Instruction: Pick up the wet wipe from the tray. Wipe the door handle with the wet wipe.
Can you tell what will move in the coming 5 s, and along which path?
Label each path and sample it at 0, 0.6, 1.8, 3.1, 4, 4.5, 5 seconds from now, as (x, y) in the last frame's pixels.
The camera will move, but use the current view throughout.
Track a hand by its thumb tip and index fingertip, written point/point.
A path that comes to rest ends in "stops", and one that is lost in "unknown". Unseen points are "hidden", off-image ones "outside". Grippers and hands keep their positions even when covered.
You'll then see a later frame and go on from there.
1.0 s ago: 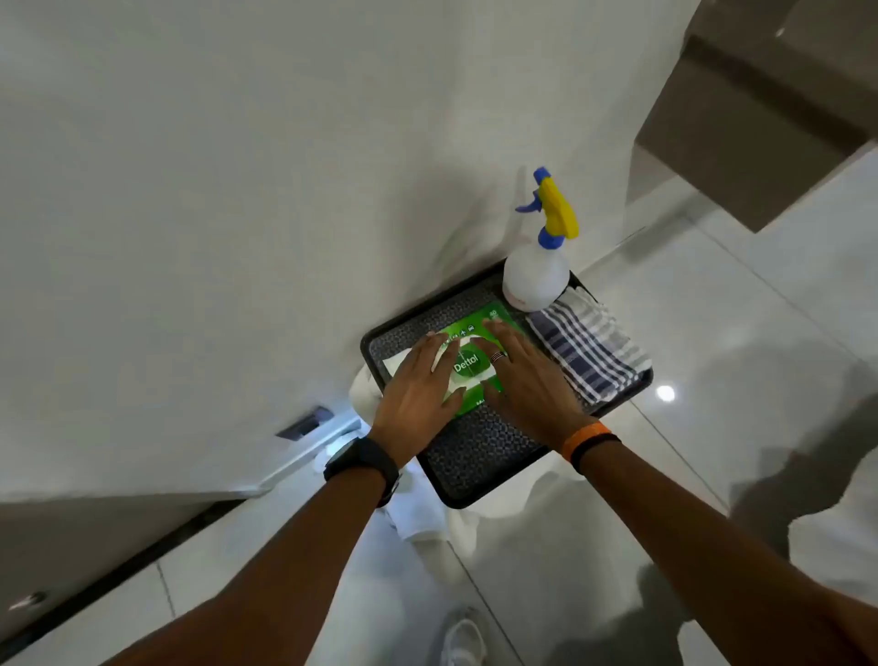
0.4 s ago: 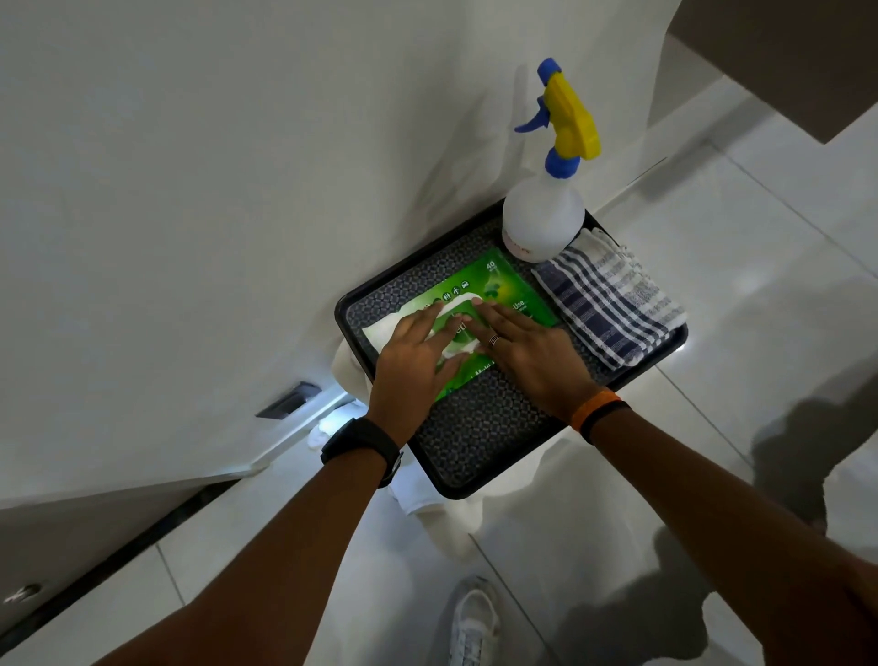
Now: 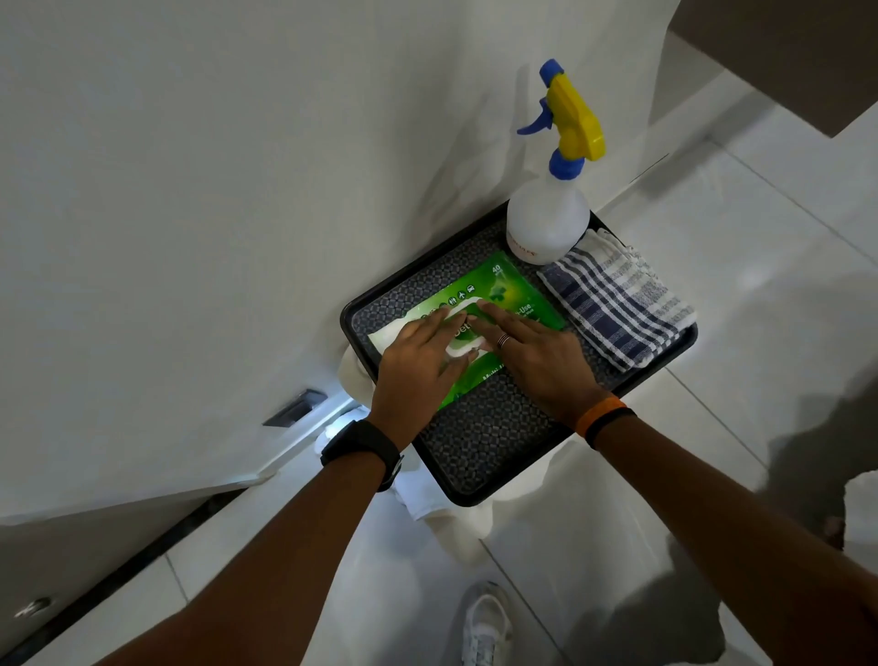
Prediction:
white wet wipe: hidden (477, 332) (487, 372) hidden hidden hidden hidden
flip lid of green Dettol wipes pack: (466, 327) (459, 313) (471, 329) (399, 374) stops
left hand: (465, 356)/(454, 324) (446, 323)/(444, 309) (456, 361)/(469, 337) unknown
right hand: (494, 347)/(477, 316) (471, 338)/(491, 314) (488, 366)/(491, 353) unknown

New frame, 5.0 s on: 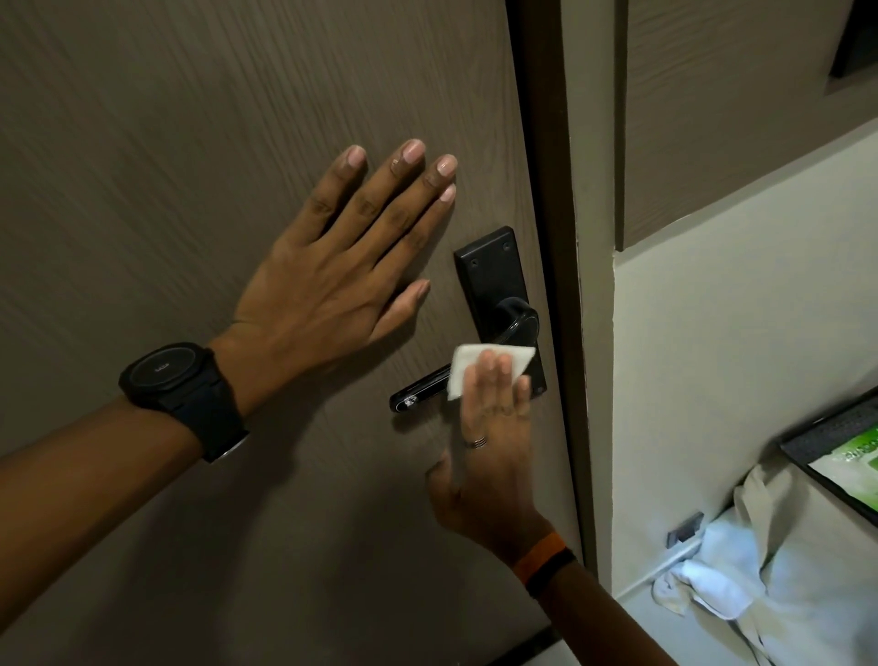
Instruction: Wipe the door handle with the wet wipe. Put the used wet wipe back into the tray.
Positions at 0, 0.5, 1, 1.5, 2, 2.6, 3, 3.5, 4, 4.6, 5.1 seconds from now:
white wet wipe: (488, 369) (470, 380) (439, 396) (449, 386) (472, 375) (426, 398) (463, 378) (462, 374) (709, 399) outside outside
left hand: (434, 272)/(448, 169) (434, 271)/(448, 169) (433, 270)/(447, 168) (433, 271)/(444, 170) (433, 271)/(443, 168) (434, 269)/(440, 163) (433, 273)/(440, 172) (460, 360)/(438, 298) (686, 403)/(655, 397) outside outside
right hand: (434, 442)/(474, 360) (413, 463)/(449, 375) (398, 477)/(419, 386) (408, 469)/(426, 383) (424, 461)/(454, 371) (404, 487)/(414, 392) (431, 447)/(445, 371) (478, 379)/(491, 340) (689, 398)/(700, 371) outside outside

